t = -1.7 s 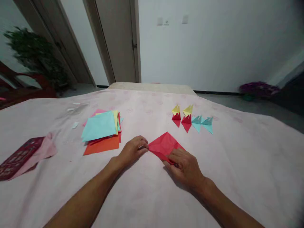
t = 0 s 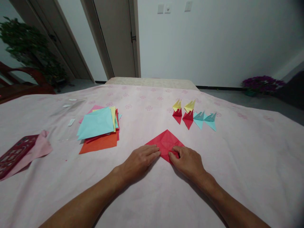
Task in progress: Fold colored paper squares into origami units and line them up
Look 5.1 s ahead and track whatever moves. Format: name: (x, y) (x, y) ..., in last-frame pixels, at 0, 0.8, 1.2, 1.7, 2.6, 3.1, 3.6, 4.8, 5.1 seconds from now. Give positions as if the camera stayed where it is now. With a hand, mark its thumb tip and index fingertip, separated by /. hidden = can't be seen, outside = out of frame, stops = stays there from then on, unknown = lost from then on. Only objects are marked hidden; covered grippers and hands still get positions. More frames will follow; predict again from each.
red origami paper: (167, 145) (167, 145) (168, 146) (166, 146) (169, 149) (173, 151) (175, 158) (172, 160) (172, 160)
left hand: (155, 159)/(163, 154) (162, 178)/(164, 156) (162, 178)/(164, 156) (163, 186)/(168, 160) (163, 180)/(161, 156) (159, 171)/(161, 154) (160, 168)/(162, 153) (158, 156)/(159, 142) (159, 157)/(158, 144)
right hand: (172, 152)/(174, 158) (172, 152)/(177, 160) (173, 159)/(181, 167) (172, 154)/(167, 147) (179, 141)/(176, 131) (169, 140)/(169, 137) (175, 145)/(170, 143) (176, 150)/(166, 149) (178, 152)/(167, 149)

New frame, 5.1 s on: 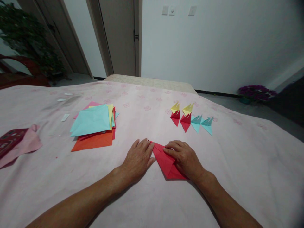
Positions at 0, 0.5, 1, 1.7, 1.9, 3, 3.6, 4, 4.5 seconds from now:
left hand: (155, 158)/(155, 145) (155, 158)/(154, 144) (153, 155)/(152, 140) (153, 154)/(156, 146) (151, 153)/(155, 146) (151, 153)/(153, 142) (152, 153)/(154, 140) (153, 151)/(153, 140) (162, 158)/(155, 140)
right hand: (174, 154)/(163, 151) (175, 158)/(166, 156) (176, 158)/(167, 158) (173, 143)/(168, 141) (173, 143)/(168, 141) (170, 155)/(161, 152) (170, 155)/(162, 153) (171, 156)/(162, 152) (168, 159)/(167, 160)

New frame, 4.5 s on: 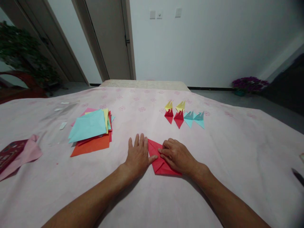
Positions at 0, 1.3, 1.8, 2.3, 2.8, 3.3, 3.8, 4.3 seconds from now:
red origami paper: (161, 159) (157, 158) (162, 159) (160, 157) (160, 162) (165, 164) stops
left hand: (157, 154)/(149, 138) (153, 150)/(147, 139) (162, 146)/(162, 136) (159, 138)/(158, 128) (162, 144)/(162, 133) stops
right hand: (162, 154)/(161, 155) (164, 163)/(160, 159) (164, 165)/(159, 155) (164, 168)/(158, 158) (164, 160)/(164, 157) (178, 169)/(180, 156) (184, 172)/(183, 158) (183, 174)/(182, 160)

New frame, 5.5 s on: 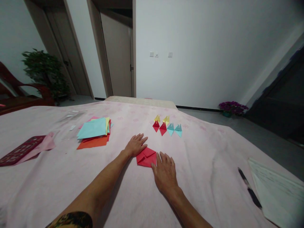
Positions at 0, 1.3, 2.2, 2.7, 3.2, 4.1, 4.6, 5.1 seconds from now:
red origami paper: (147, 157) (147, 156) (145, 153) (144, 154) (141, 145) (140, 151) (142, 161) (145, 162)
right hand: (154, 163)/(157, 154) (154, 161)/(155, 153) (156, 159)/(157, 154) (156, 159)/(157, 153) (158, 155)/(157, 150) (144, 162)/(146, 149) (149, 167)/(150, 154) unknown

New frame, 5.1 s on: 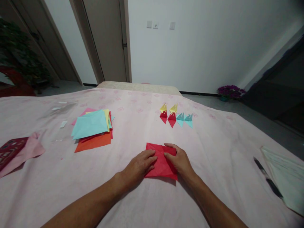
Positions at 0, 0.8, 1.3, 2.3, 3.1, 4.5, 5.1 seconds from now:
red origami paper: (161, 162) (157, 166) (156, 166) (152, 148) (152, 148) (157, 140) (159, 137)
left hand: (154, 165)/(158, 159) (150, 157)/(150, 145) (150, 155)/(150, 144) (145, 134)/(147, 126) (148, 139)/(152, 133) (146, 138)/(148, 136) (145, 134)/(146, 135)

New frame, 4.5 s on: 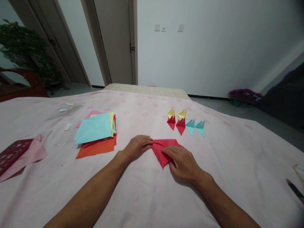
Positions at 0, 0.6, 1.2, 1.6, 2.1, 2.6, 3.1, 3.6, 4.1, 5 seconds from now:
left hand: (152, 147)/(154, 144) (151, 142)/(152, 143) (151, 141)/(151, 143) (151, 141)/(153, 136) (152, 141)/(152, 142) (151, 141)/(150, 142) (153, 142)/(157, 142) (153, 142)/(155, 143) (148, 138)/(149, 139) (166, 161)/(167, 145)
right hand: (172, 161)/(162, 151) (165, 154)/(166, 156) (168, 153)/(172, 162) (171, 154)/(173, 160) (170, 153)/(171, 154) (170, 153)/(168, 142) (173, 152)/(172, 137) (169, 153)/(163, 147) (168, 154)/(163, 147) (175, 150)/(172, 146)

